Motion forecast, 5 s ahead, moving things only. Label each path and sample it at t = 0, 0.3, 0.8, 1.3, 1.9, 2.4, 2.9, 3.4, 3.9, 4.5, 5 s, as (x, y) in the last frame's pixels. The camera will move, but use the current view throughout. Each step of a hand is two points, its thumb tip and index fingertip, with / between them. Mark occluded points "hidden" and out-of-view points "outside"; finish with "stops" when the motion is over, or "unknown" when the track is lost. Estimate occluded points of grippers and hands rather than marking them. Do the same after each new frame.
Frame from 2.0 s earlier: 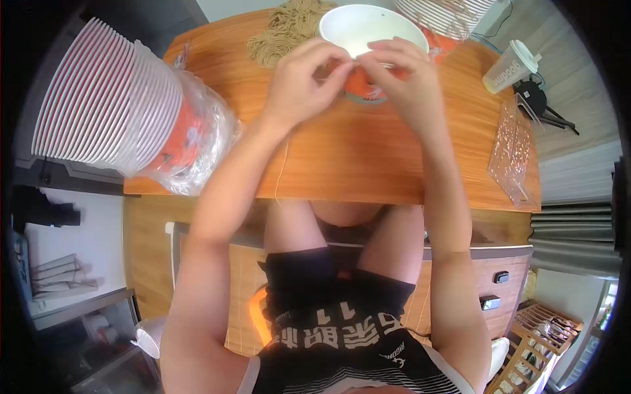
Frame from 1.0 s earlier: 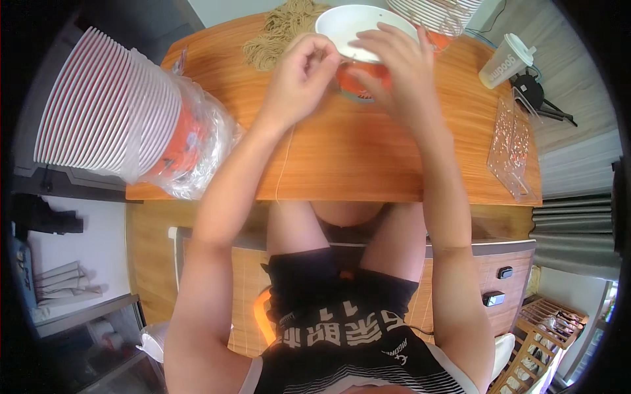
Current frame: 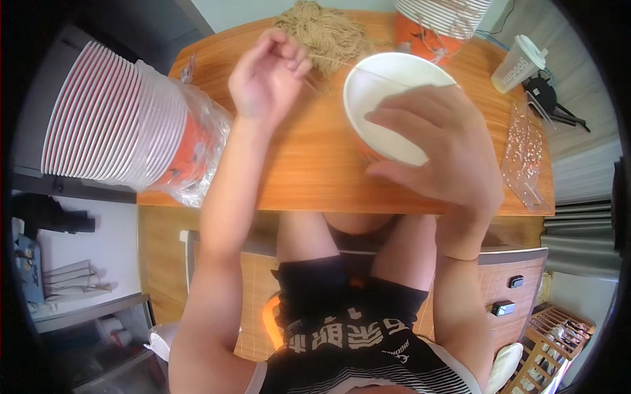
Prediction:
orange and white paper bucket: (396, 106) (423, 83) (425, 87) (425, 87) (428, 78) (426, 84) (419, 86) (422, 84) (420, 83) (418, 81) (414, 80)
piece of tan twine: (325, 59) (322, 45) (340, 59) (338, 64) (372, 64) (370, 62) (369, 63) (368, 62) (367, 64) (367, 63) (364, 59)
left hand: (261, 42)/(270, 46) (232, 37)/(248, 35) (253, 44)/(266, 47) (306, 50)/(323, 57) (380, 132)/(392, 104) (375, 105)/(377, 99) (371, 114)/(372, 110) (370, 112)/(372, 107) (370, 107)/(370, 101) stops
right hand: (391, 147)/(385, 123) (407, 135)/(403, 116) (311, 128)/(322, 102) (360, 133)/(365, 133) (405, 131)/(403, 127) (453, 46)/(450, 43) (415, 116)/(410, 84) (396, 108)/(394, 91) (401, 104)/(400, 93) (436, 66)/(436, 63) (411, 81)/(422, 87)

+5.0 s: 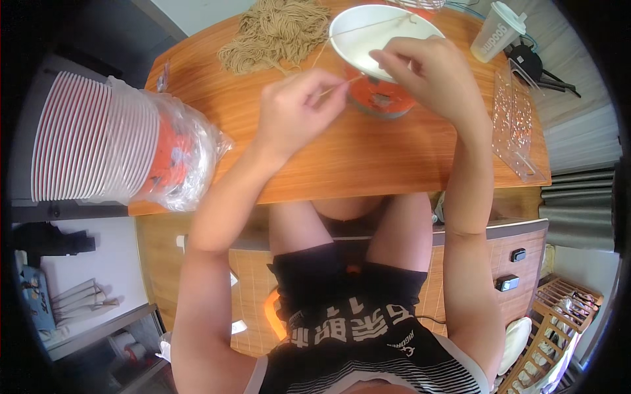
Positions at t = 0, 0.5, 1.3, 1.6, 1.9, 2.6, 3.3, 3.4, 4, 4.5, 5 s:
left hand: (343, 89)/(337, 84) (342, 88)/(337, 83) (347, 87)/(341, 83) (350, 85)/(344, 81) (354, 86)/(352, 79) (358, 85)/(355, 77) (353, 76)/(357, 81) (351, 77)/(352, 79) (343, 75)/(347, 76) (342, 75)/(344, 77) (339, 74)/(338, 72)
right hand: (377, 57)/(391, 62) (373, 61)/(389, 66) (378, 67)/(368, 60) (383, 72)/(376, 73) (381, 63)/(376, 63) (385, 66)/(385, 66) (352, 93)/(356, 88) (350, 97)/(354, 91) (363, 89)/(350, 85) (357, 87)/(345, 89) (356, 89)/(346, 81)

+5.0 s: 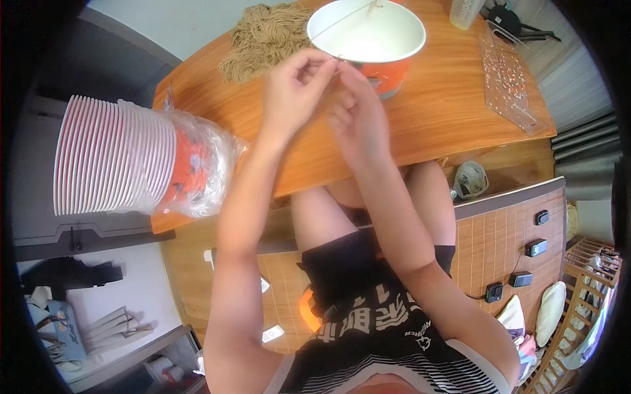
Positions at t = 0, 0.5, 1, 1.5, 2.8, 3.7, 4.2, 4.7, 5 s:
orange and white paper bucket: (368, 44) (365, 43) (369, 43) (379, 50) (380, 54) (380, 53) (378, 52) (382, 54) (386, 52)
piece of tan twine: (314, 36) (315, 38) (317, 38) (329, 44) (326, 42) (327, 42) (325, 42) (326, 41) (329, 35)
left hand: (332, 63)/(331, 62) (333, 64)/(338, 68) (337, 67)/(339, 63) (352, 81)/(350, 72) (344, 75)/(344, 74) (342, 73)/(343, 73) (349, 78)/(348, 73) stops
right hand: (350, 73)/(340, 68) (335, 80)/(339, 68) (349, 80)/(355, 71) (373, 74)/(367, 66) (360, 85)/(353, 88) (342, 88)/(343, 76) (348, 94)/(352, 85) (355, 95)/(355, 90) (361, 95)/(361, 89)

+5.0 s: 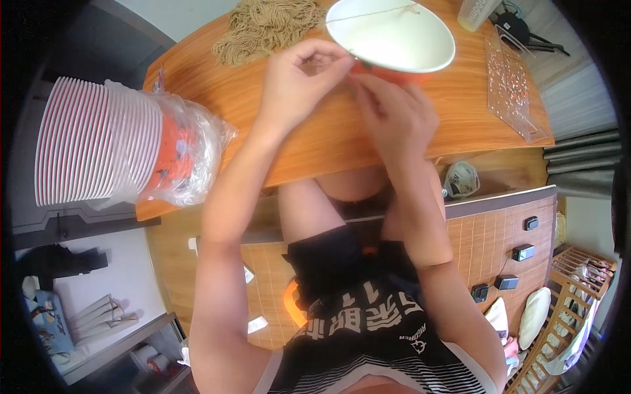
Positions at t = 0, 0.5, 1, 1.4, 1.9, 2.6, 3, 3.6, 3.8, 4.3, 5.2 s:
orange and white paper bucket: (390, 43) (383, 47) (381, 44) (381, 45) (376, 44) (374, 43) (368, 43) (360, 43) stops
piece of tan twine: (331, 22) (329, 33) (327, 31) (327, 31) (322, 32) (323, 31) (327, 30) (328, 31) (326, 30) (321, 33) (330, 25)
left hand: (346, 63)/(345, 61) (351, 73)/(354, 65) (353, 73)/(352, 66) (349, 70)/(350, 63) (346, 68)/(346, 59) (348, 61)/(347, 54) (346, 57)/(347, 49) (344, 65)/(343, 57) (345, 69)/(343, 60) (342, 73)/(346, 62) (333, 55)/(335, 57)
right hand: (359, 86)/(360, 80) (370, 62)/(369, 58) (365, 65)/(365, 58) (369, 63)/(366, 52) (364, 61)/(369, 56) (369, 64)/(368, 57) (370, 59)/(367, 51) (371, 61)/(364, 57) (371, 60)/(367, 59) (369, 61)/(365, 60) (356, 66)/(350, 48)

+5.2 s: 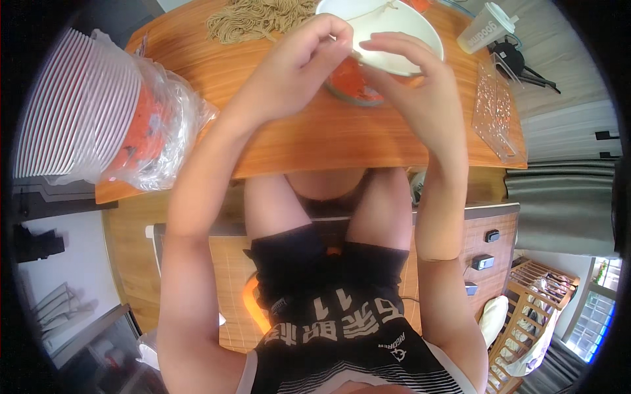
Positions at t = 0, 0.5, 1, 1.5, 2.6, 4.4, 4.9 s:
orange and white paper bucket: (377, 43) (385, 46) (379, 41) outside hidden hidden hidden
left hand: (347, 49)/(347, 51) (339, 43)/(339, 51) (334, 43)/(330, 45) (326, 9)/outside unknown
right hand: (368, 66)/(366, 46) (360, 63)/(358, 56) (352, 64)/(358, 61) (462, 73)/(474, 55) unknown

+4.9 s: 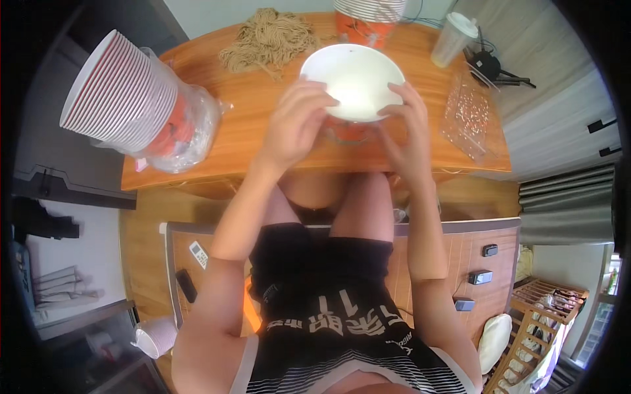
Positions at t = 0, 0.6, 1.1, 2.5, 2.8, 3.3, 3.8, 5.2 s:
piece of tan twine: hidden hidden hidden (272, 76) (264, 117) (252, 172) (274, 142) (274, 143)
left hand: (322, 109)/(326, 102) (272, 67)/(272, 61) (269, 55)/(268, 53) (266, 83)/(263, 82) (260, 135)/(256, 134) (252, 257)/(244, 254) (279, 162)/(278, 161) (318, 177)/(313, 169)
right hand: (370, 128)/(383, 109) (423, 128)/(430, 115) (416, 136)/(424, 124) (396, 205)/(396, 200) (369, 206)/(368, 200) (328, 213)/(330, 201) (309, 171)/(309, 144) (325, 172)/(333, 168)

